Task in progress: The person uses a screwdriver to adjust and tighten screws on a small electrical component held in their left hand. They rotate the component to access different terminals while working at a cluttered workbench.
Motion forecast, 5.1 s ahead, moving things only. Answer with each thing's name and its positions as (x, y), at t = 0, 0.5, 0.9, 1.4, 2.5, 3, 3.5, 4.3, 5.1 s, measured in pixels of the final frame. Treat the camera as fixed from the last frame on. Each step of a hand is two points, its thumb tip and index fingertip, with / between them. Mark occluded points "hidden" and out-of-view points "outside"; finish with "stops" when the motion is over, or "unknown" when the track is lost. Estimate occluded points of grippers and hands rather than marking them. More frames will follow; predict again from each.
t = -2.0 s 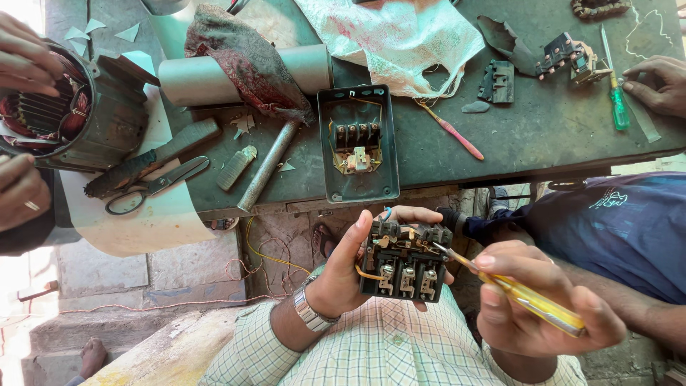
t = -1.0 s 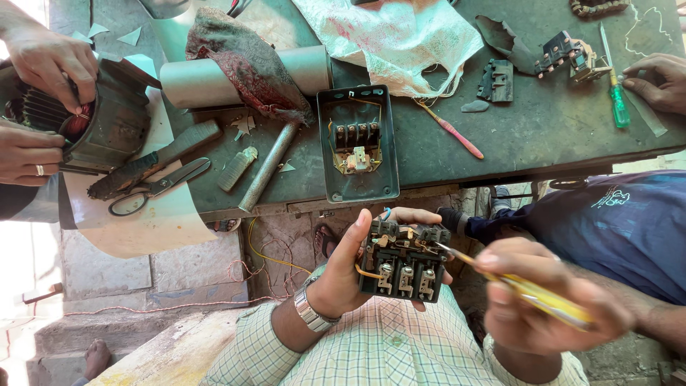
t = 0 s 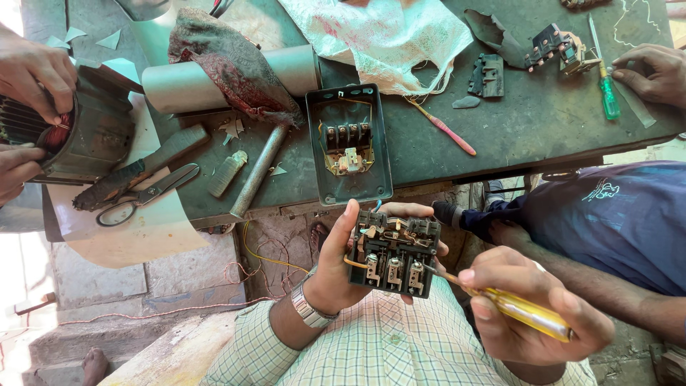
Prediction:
yellow-handled screwdriver: (501, 301) (494, 290) (464, 288) (527, 260) (488, 303) (476, 296) (492, 298) (491, 299) (491, 292)
left hand: (349, 195)/(428, 207) (348, 193)/(425, 203) (352, 203)/(424, 213) (331, 200)/(418, 209) (335, 200)/(422, 207) (339, 201)/(421, 206) (342, 199)/(428, 204) stops
right hand: (486, 303)/(572, 295) (467, 297)/(560, 275) (430, 292)/(467, 261) (516, 269)/(584, 234) (471, 307)/(552, 295) (449, 297)/(522, 278) (475, 301)/(571, 286) (478, 299)/(569, 286) (474, 298)/(558, 274)

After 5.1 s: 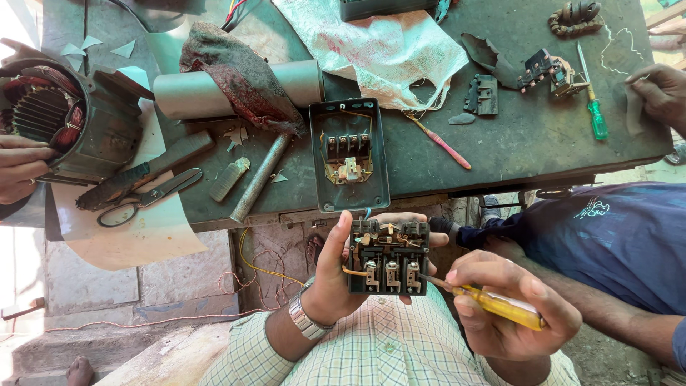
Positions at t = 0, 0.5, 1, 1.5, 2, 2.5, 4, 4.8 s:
black electrical contactor block: (389, 257) (389, 256) (388, 256) (387, 255) (388, 252) (389, 251) (379, 241) (376, 243)
yellow-handled screwdriver: (480, 297) (482, 294) (480, 293) (479, 292) (452, 291) (480, 292) (434, 267) (420, 242)
left hand: (342, 207)/(419, 213) (341, 207)/(419, 211) (342, 207)/(419, 211) (339, 206)/(416, 212) (343, 209)/(415, 209) (347, 208)/(414, 207) (338, 200)/(394, 206) (342, 201)/(392, 216)
right hand: (464, 303)/(543, 279) (463, 299)/(541, 277) (465, 298)/(538, 278) (464, 296)/(539, 276) (426, 293)/(455, 270) (466, 301)/(539, 285) (419, 271)/(453, 249) (405, 252)/(412, 220)

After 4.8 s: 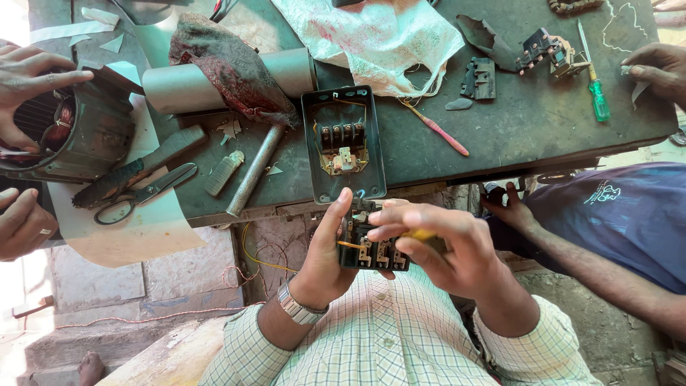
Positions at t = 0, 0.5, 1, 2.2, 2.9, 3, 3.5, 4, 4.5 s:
black electrical contactor block: (374, 235) (376, 236) (391, 228) (492, 136) (644, 205) (626, 211) (336, 196) (258, 214) (265, 224)
yellow-handled screwdriver: (416, 233) (476, 229) (554, 241) (641, 240) (657, 203) (657, 204) (516, 160) (486, 127) (494, 144)
left hand: (338, 193)/(390, 206) (335, 187)/(404, 201) (402, 238)/(393, 172) (516, 132)/(477, 105) (639, 241)/(597, 153) (613, 248)/(577, 165) (303, 205)/(317, 155) (202, 210)/(253, 176) (217, 197)/(264, 180)
right hand: (402, 244)/(408, 210) (474, 234)/(519, 190) (569, 245)/(627, 216) (683, 230)/outside outside outside (514, 153)/(527, 144) (478, 115)/(481, 110) (422, 62)/(428, 51)

